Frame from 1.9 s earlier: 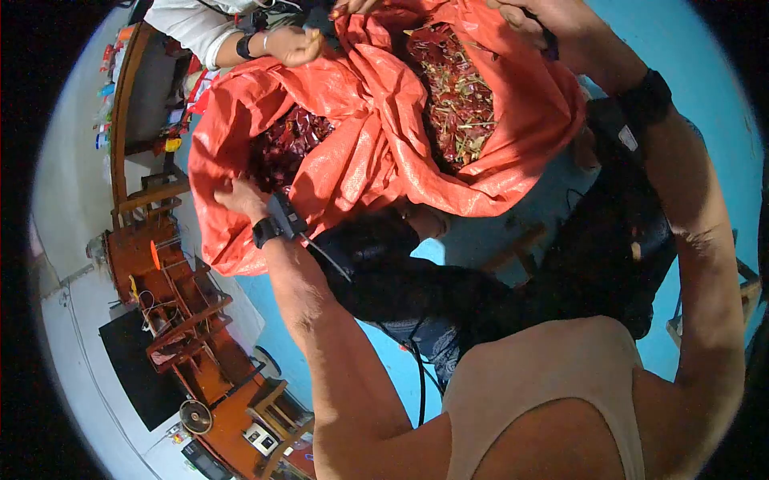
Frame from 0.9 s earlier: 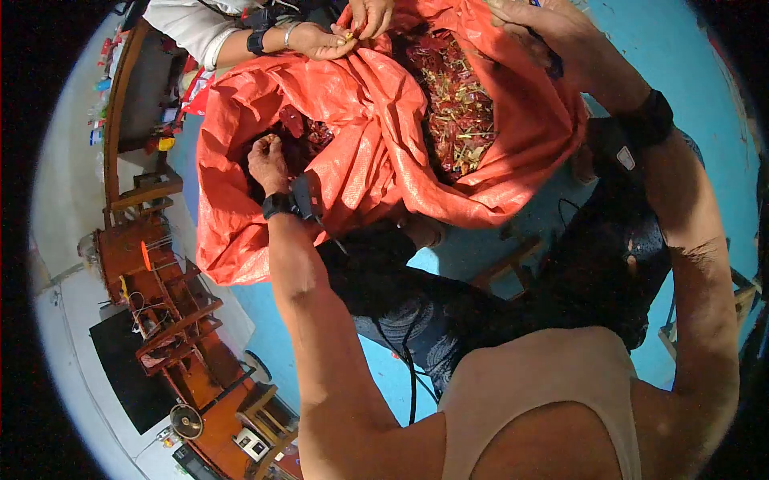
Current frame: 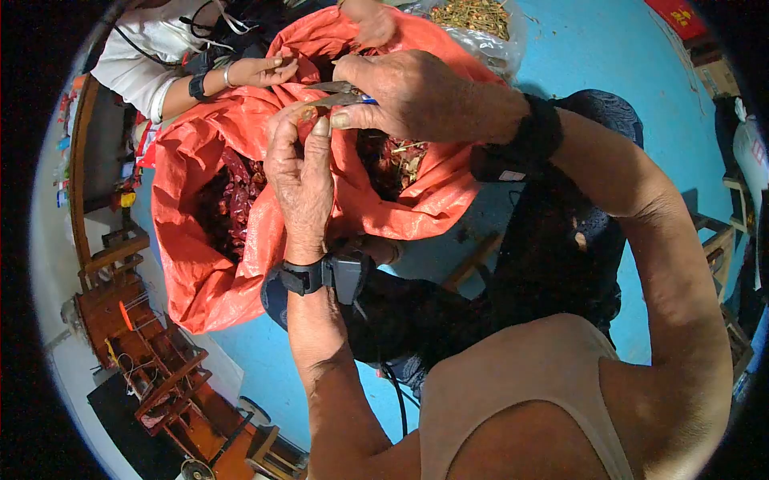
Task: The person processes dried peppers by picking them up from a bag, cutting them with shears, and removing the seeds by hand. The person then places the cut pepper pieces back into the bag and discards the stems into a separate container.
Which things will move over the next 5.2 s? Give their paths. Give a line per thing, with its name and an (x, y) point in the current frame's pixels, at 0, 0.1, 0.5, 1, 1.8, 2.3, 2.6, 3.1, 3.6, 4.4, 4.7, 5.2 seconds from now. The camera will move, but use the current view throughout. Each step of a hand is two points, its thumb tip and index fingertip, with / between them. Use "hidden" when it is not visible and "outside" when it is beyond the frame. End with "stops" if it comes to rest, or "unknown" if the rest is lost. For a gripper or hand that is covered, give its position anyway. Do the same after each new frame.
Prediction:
blue-handled shears: (351, 96) (355, 98) (357, 112) (368, 108) (365, 98) (369, 98) (344, 102) (450, 17) (464, 47) (415, 27) (395, 21) (384, 46)
small dried red pepper: (306, 121) (309, 123) (321, 125) (335, 121) (330, 109) (327, 107) (316, 103) hidden hidden hidden hidden hidden
short dark red pepper: hidden hidden hidden hidden hidden hidden hidden hidden hidden (378, 127) (374, 119) (355, 114)
left hand: (321, 121)/(320, 110) (323, 122)/(322, 111) (332, 125)/(333, 110) (345, 121)/(351, 113) (331, 112)/(350, 99) (325, 110)/(344, 99) (317, 108)/(340, 104) (274, 125)/(285, 129) (380, 152)/(385, 143) (378, 130)/(378, 116) (369, 123)/(368, 108) (345, 133)/(345, 106)
right hand: (345, 126)/(347, 88) (350, 127)/(351, 90) (358, 139)/(371, 108) (368, 135)/(385, 109) (366, 118)/(371, 97) (379, 122)/(381, 104) (359, 120)/(370, 116) outside outside/(410, 9) (423, 0)/(449, 38) (408, 25)/(444, 52) (375, 75)/(391, 79)

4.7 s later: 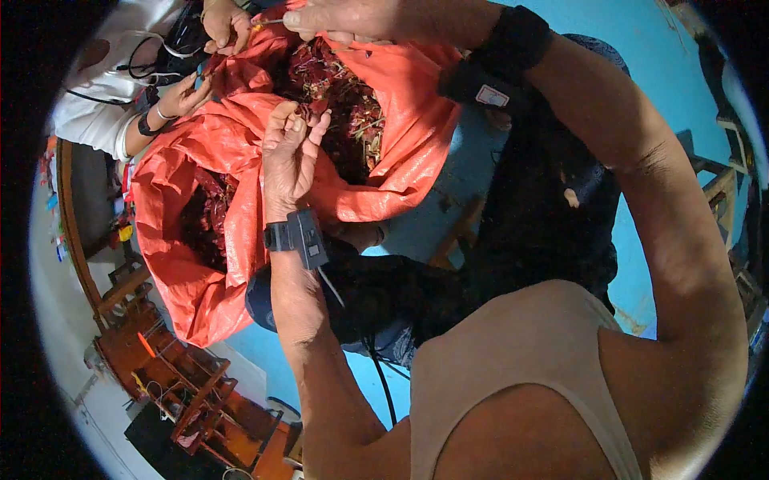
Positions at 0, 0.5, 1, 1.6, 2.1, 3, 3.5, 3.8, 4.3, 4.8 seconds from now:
blue-handled shears: (279, 22) (285, 45) (290, 33) (287, 71) (290, 93) (282, 70) (342, 42) (375, 31) (341, 17) (304, 5)
short dark red pepper: (305, 114) (278, 117) (242, 148) (273, 122) (268, 115) (263, 124) hidden hidden hidden hidden
left hand: (301, 119)/(298, 105) (272, 139)/(268, 113) (232, 152)/(227, 140) (293, 113)/(281, 99) (276, 118)/(278, 107) (261, 124)/(279, 121) (157, 233)/(167, 205) (324, 132)/(332, 137) (407, 183)/(412, 170) (353, 147)/(339, 146)
right hand: (290, 21)/(342, 32) (282, 77)/(302, 74) (275, 50)/(305, 57) (282, 98)/(314, 99) (294, 121)/(313, 116) (268, 112)/(306, 119) outside outside/(332, 12) outside/(331, 8) (308, 47)/(328, 42)

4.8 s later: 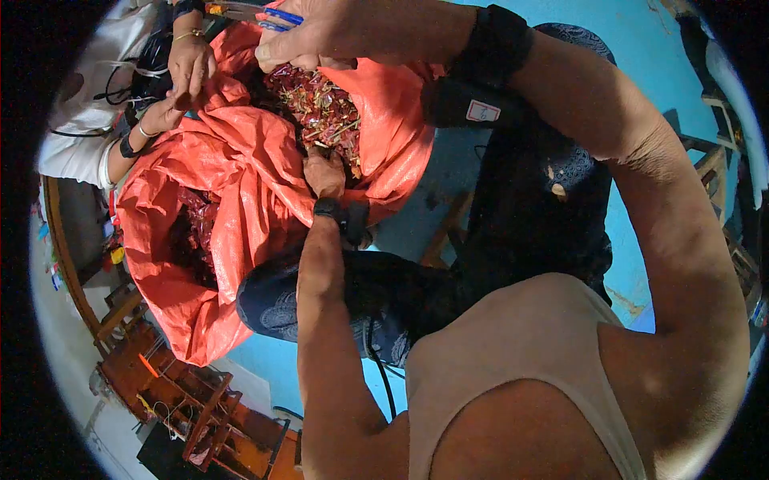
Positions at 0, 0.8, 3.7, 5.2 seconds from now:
blue-handled shears: (264, 17) (258, 35) hidden (281, 117)
left hand: (333, 153)/(319, 152) (276, 120)/(278, 120) (312, 141)/(328, 133) (283, 106)/(286, 105)
right hand: (271, 60)/(292, 53) (259, 58)/(270, 59) (282, 13)/outside (293, 123)/(295, 112)

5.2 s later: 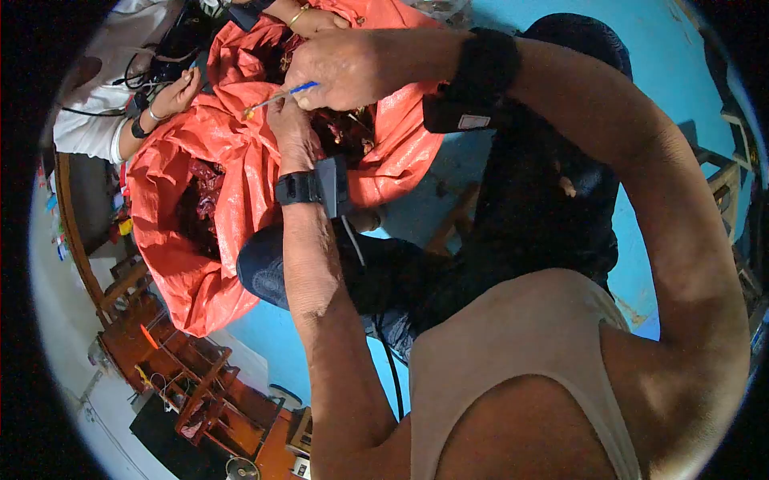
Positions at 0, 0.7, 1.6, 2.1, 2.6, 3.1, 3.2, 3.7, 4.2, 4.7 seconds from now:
blue-handled shears: (291, 91) (274, 23) (271, 25) (281, 25) (274, 68) (263, 46) (263, 39) (242, 67) (255, 47) (238, 64)
long dried red pepper: hidden hidden (354, 96) (324, 91) (282, 110) (266, 103) (264, 100) (264, 125) (260, 103) (256, 97)
left hand: (295, 83)/(299, 82) (292, 144)/(296, 130) (346, 90)/(343, 93) (304, 94)/(281, 70) (288, 110)/(246, 81) (271, 100)/(291, 98) (267, 97)/(287, 94) (229, 109)/(268, 91) (255, 97)/(276, 101) (256, 93)/(256, 91)
right hand: (302, 98)/(305, 88) (286, 32)/(308, 29) (280, 35)/(294, 27) (292, 45)/(303, 38) (265, 107)/(299, 90) (253, 90)/(281, 90) (249, 80)/(279, 90) (237, 102)/(267, 92) (244, 89)/(264, 83) (239, 82)/(258, 71)

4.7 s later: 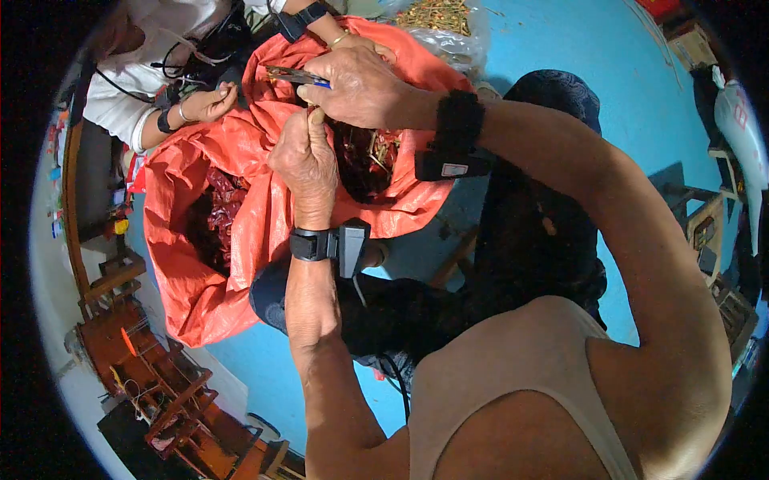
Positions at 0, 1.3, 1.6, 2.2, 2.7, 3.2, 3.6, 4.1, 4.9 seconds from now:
blue-handled shears: (306, 78) (359, 11) (364, 48) (385, 82) outside outside outside (366, 63) (357, 43)
bunch of stemmed dried red peppers: hidden hidden hidden hidden hidden (343, 110) (347, 121) (333, 101) (344, 93)
left hand: (316, 110)/(313, 109) (175, 214)/(190, 180) (298, 104)/(303, 94) (345, 90)/(347, 86) (380, 53)/(385, 64) (351, 115)/(349, 116) (346, 113)/(341, 114) (293, 102)/(301, 101) (301, 101)/(302, 98)
right hand: (306, 94)/(322, 90) (341, 27)/(353, 44) (352, 62)/(359, 80) (389, 101)/(406, 109) outside outside outside (354, 89)/(367, 85) (355, 76)/(365, 79)

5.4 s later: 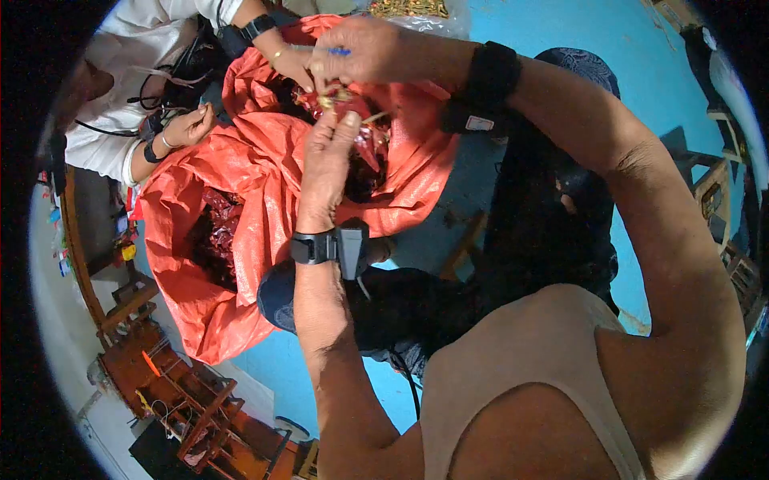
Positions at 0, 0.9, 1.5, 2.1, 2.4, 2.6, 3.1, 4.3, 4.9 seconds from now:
blue-handled shears: (329, 50) (344, 75) (312, 86) (282, 60) (340, 27) (370, 3) (297, 80) hidden hidden
bunch of stemmed dried red peppers: (353, 122) (302, 124) (334, 132) (298, 118) (313, 130) (310, 127) (328, 118) hidden hidden
left hand: (355, 114)/(364, 109) (293, 117)/(297, 107) (320, 116)/(338, 110) (290, 105)/(292, 102) (311, 117)/(315, 116) (307, 116)/(319, 112) (332, 113)/(341, 111) unknown
right hand: (318, 73)/(332, 73) (360, 96)/(361, 83) (317, 108)/(323, 99) (268, 93)/(286, 97) outside/(304, 8) outside (298, 108)/(300, 96) unknown

